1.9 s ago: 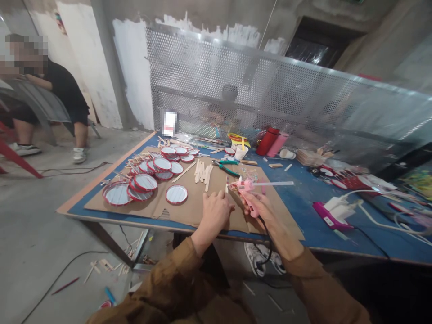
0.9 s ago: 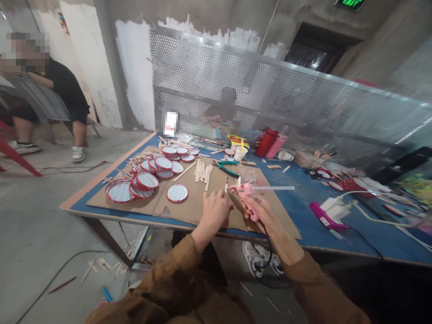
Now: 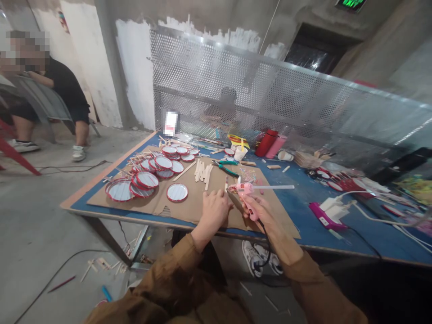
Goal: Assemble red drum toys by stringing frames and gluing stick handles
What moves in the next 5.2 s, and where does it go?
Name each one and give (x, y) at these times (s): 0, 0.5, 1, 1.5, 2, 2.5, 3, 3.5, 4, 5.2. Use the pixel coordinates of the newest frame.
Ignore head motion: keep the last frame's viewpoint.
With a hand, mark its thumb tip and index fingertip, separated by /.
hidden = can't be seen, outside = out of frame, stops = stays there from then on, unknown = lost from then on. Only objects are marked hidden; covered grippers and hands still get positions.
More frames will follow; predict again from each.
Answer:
pink hot glue gun: (248, 195) (249, 198) (249, 199) (250, 200) (250, 201) (249, 197) (247, 191) (247, 192) (250, 196) (287, 198)
right hand: (242, 195)/(244, 203) (243, 197)/(243, 202) (243, 199)/(243, 204) (243, 200)/(243, 205) (243, 200)/(243, 205) (243, 196)/(242, 201) (242, 190)/(242, 199) (242, 192)/(242, 199) (244, 194)/(243, 199) (292, 202)/(288, 197)

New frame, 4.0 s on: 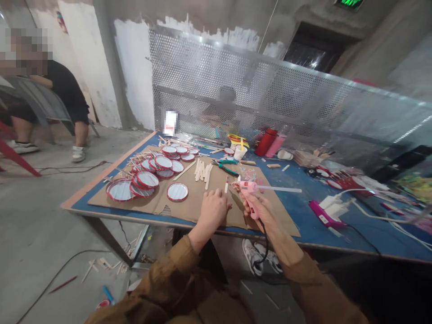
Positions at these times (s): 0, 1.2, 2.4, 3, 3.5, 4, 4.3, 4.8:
pink hot glue gun: (250, 194) (287, 196) (291, 199) stops
red-rimmed round drum frame: (178, 192) (178, 192) (178, 192) (178, 192) (176, 191) (198, 176) (227, 189) (227, 192)
right hand: (244, 193)/(243, 197) (292, 201)/(288, 196) (246, 173)/(242, 176) (221, 170)/(220, 173) (174, 201)/(181, 187) (196, 185)/(197, 170) (229, 197)/(225, 173) (229, 199)/(228, 173)

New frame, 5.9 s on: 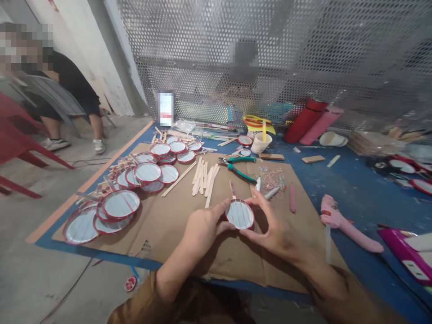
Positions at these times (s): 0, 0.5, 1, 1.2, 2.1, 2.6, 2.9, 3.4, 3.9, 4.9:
red-rimmed round drum frame: (240, 214) (238, 212) (237, 210) (238, 210) (236, 210) (236, 208) (236, 209) (235, 210) (221, 213) (222, 212)
left hand: (235, 225)/(233, 200) (231, 223)/(228, 199) (232, 220)/(228, 199) (232, 220)/(228, 199) (231, 220)/(229, 199) (231, 219)/(230, 198) (231, 227)/(232, 197) (214, 207)/(216, 198) (189, 199)/(190, 210) (189, 209)/(181, 227)
right hand: (243, 227)/(251, 188) (241, 222)/(246, 186) (240, 220)/(246, 185) (239, 220)/(244, 185) (239, 220)/(242, 187) (238, 219)/(238, 193) (238, 220)/(239, 193) (232, 219)/(236, 188) (222, 213)/(226, 191) (219, 149)/(216, 150)

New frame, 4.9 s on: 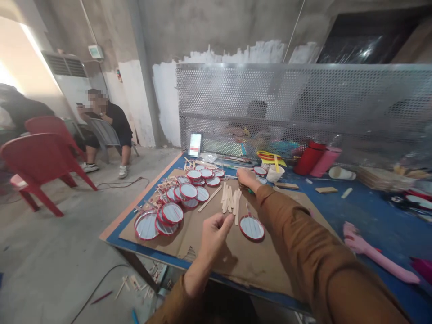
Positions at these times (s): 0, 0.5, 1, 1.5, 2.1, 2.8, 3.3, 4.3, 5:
green-handled cutting pliers: (259, 189) (259, 189) (259, 189) (259, 189) (259, 189) (259, 189) (259, 192) (269, 216) (266, 237)
thin wooden stick: hidden hidden hidden (212, 193) (246, 209) (253, 213) (246, 208) (231, 212) (236, 212)
left hand: (233, 214)/(223, 232) (235, 215)/(223, 233) (235, 216)/(225, 235) (237, 219)/(226, 235) (232, 218)/(234, 207) (236, 224)/(239, 228) (231, 221)/(236, 222) (236, 222)/(237, 228) (237, 233)/(242, 231)
right hand: (240, 177)/(237, 177) (237, 177)/(236, 178) (226, 183)/(223, 183) (224, 183)/(221, 184) unknown

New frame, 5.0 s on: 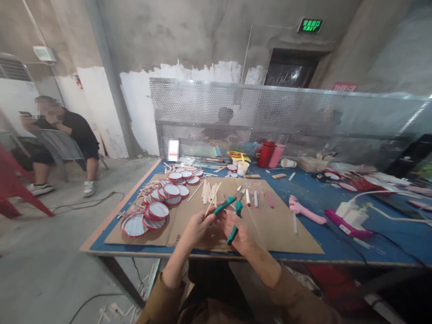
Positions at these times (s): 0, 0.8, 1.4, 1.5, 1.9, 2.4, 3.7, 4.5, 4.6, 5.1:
green-handled cutting pliers: (234, 207) (252, 221) (250, 219) (249, 219) (248, 219) stops
thin wooden stick: (213, 198) (230, 207) stops
left hand: (215, 213)/(219, 212) (217, 218)/(220, 224) (217, 220)/(220, 226) (217, 219)/(220, 226) (218, 220)/(220, 226) (217, 219)/(220, 225) (215, 220)/(214, 226) stops
right hand: (228, 210)/(219, 204) (251, 234)/(251, 229) (249, 229)/(251, 226) (249, 229)/(251, 226) (247, 229)/(249, 223) (245, 226)/(247, 226) (246, 227)/(249, 231) (246, 227)/(250, 232) (246, 227)/(251, 234) (247, 228)/(248, 229)

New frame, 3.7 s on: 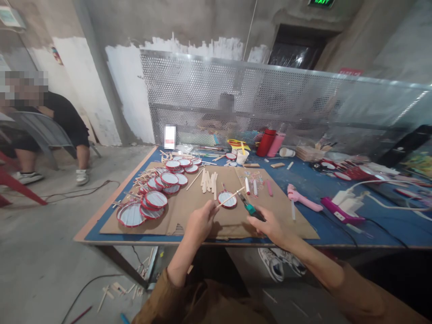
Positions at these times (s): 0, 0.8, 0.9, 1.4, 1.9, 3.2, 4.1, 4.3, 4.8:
green-handled cutting pliers: (249, 208) (250, 209) (250, 209) (250, 210) (249, 210) (251, 212) (252, 212) (259, 206) (266, 206)
right hand: (247, 216)/(250, 219) (248, 216)/(251, 221) (248, 216)/(251, 222) (248, 217)/(249, 218) (248, 217)/(251, 223) (249, 218)/(249, 221) (250, 217)/(250, 219) (259, 212)/(257, 207) (258, 199)/(251, 187)

